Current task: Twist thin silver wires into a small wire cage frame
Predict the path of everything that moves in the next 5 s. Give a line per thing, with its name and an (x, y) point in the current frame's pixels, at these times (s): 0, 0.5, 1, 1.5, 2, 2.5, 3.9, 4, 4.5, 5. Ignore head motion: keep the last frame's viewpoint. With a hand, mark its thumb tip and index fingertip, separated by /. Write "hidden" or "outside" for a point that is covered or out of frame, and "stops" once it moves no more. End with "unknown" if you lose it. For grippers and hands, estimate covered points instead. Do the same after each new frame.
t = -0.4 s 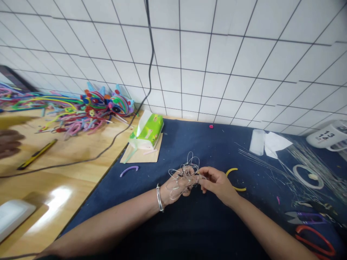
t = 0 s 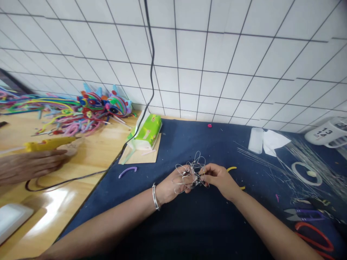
small silver wire cage frame: (193, 175) (194, 174) (195, 175) (192, 173) (192, 174) (195, 178) (192, 175) (192, 174) (188, 169) (191, 178)
left hand: (197, 178)/(195, 176) (193, 176)/(189, 173) (193, 176)/(190, 173) (191, 174)/(188, 171) (194, 175)/(189, 173) (196, 177)/(192, 175) (193, 172)/(189, 171) (192, 172)/(187, 170) (186, 167)/(182, 165) (190, 167)/(186, 169)
right hand: (203, 178)/(204, 175) (204, 177)/(204, 172) (205, 176)/(206, 174) (204, 175)/(200, 173) (203, 179)/(203, 177) (202, 179)/(201, 178) (207, 175)/(207, 170) (207, 175)/(208, 170) (212, 168)/(210, 166) (204, 178)/(200, 170)

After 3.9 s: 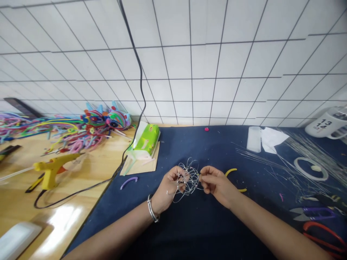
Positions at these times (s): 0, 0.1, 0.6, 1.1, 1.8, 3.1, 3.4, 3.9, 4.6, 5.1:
small silver wire cage frame: (189, 180) (188, 179) (184, 174) (187, 183) (190, 184) (189, 177) (192, 181) (196, 183) (199, 178) (195, 174)
left hand: (189, 177)/(185, 177) (188, 177)/(184, 175) (182, 172)/(178, 171) (186, 172)/(182, 174) (188, 179)/(185, 177) (180, 170)/(176, 170) (184, 174)/(180, 177) (185, 180)/(183, 182) (184, 178)/(184, 172) (184, 189)/(180, 176)
right hand: (203, 179)/(203, 174) (203, 179)/(204, 173) (207, 171)/(206, 169) (200, 182)/(196, 174) (203, 185)/(202, 185) (201, 179)/(199, 171) (202, 182)/(199, 172) (207, 181)/(202, 171) (215, 178)/(209, 170) (210, 173)/(204, 166)

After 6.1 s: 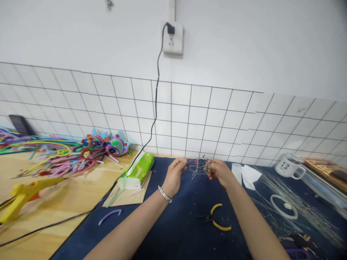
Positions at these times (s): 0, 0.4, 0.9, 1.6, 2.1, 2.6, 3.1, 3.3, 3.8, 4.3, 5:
small silver wire cage frame: (198, 167) (198, 168) (196, 171) (196, 168) (194, 168) (195, 167) (195, 169) (196, 169) (192, 168) (192, 185) (193, 186)
left hand: (185, 163)/(188, 163) (191, 172)/(190, 173) (191, 174)/(189, 172) (193, 177)/(190, 175) (188, 176)/(185, 175) (189, 173)/(187, 174) (190, 174)/(185, 169) (190, 175)/(185, 161) (184, 170)/(183, 171) (185, 182)/(184, 182) (187, 186)/(184, 184)
right hand: (209, 168)/(207, 167) (205, 168)/(204, 169) (203, 168)/(202, 172) (204, 166)/(202, 170) (205, 168)/(205, 169) (206, 165)/(206, 165) (206, 165)/(207, 163) (207, 165)/(207, 161) (205, 165)/(205, 163) (201, 181)/(199, 179) (201, 185)/(201, 184)

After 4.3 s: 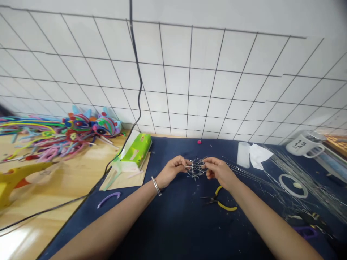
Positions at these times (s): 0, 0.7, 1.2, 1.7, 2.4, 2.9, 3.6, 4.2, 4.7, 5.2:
small silver wire cage frame: (196, 168) (198, 170) (197, 171) (197, 170) (197, 174) (201, 166) (202, 168) (208, 166) (203, 169) (202, 169)
left hand: (188, 166)/(186, 165) (190, 169)/(186, 167) (188, 170)/(186, 170) (187, 167)/(184, 166) (193, 170)/(190, 169) (190, 167)/(191, 163) (198, 178)/(195, 174) (192, 169)/(193, 168) (194, 172)/(193, 170) (198, 175)/(197, 171)
right hand: (206, 163)/(204, 162) (207, 168)/(206, 166) (209, 173)/(207, 171) (210, 169)/(208, 169) (206, 172)/(204, 171) (215, 165)/(214, 163) (213, 166)/(211, 165) (220, 164)/(217, 163) (215, 163)/(213, 164) (213, 164)/(211, 163)

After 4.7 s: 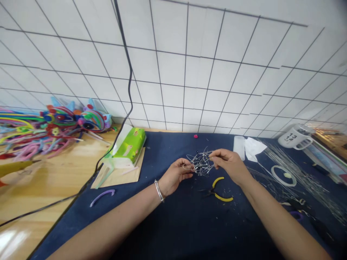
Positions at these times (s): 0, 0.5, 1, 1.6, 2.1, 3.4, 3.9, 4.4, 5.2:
small silver wire cage frame: (201, 163) (200, 164) (198, 167) (197, 167) (197, 168) (199, 165) (200, 169) (201, 168) (199, 172)
left hand: (192, 167)/(191, 165) (196, 169)/(195, 166) (199, 172)/(197, 166) (194, 170)/(192, 161) (191, 172)/(190, 165) (186, 169)/(184, 162) (184, 170)/(187, 170) (194, 173)/(198, 169) (195, 175)/(197, 171)
right hand: (213, 158)/(211, 158) (211, 158)/(209, 157) (209, 161)/(206, 161) (209, 166)/(207, 165) (211, 170)/(206, 169) (212, 169)/(218, 173) (214, 164)/(217, 170) (213, 166)/(215, 172) (208, 172)/(213, 176)

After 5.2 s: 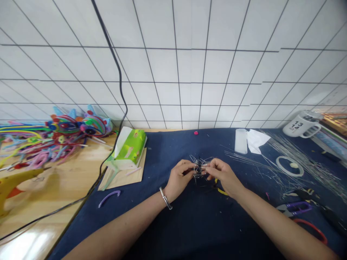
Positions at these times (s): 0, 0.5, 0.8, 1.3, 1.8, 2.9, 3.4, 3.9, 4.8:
small silver wire cage frame: (199, 168) (198, 169) (197, 165) (194, 160) (199, 165) stops
left hand: (195, 171)/(197, 168) (193, 168)/(193, 170) (185, 164)/(183, 166) (182, 160)/(180, 162) (189, 166)/(187, 168) (195, 167)/(192, 166) (190, 167)/(190, 166) (186, 169)/(188, 161) (190, 166)/(192, 165)
right hand: (208, 168)/(213, 172) (207, 168)/(212, 173) (212, 164)/(215, 168) (207, 169)/(209, 161) (208, 168)/(208, 166) (209, 166)/(212, 164) stops

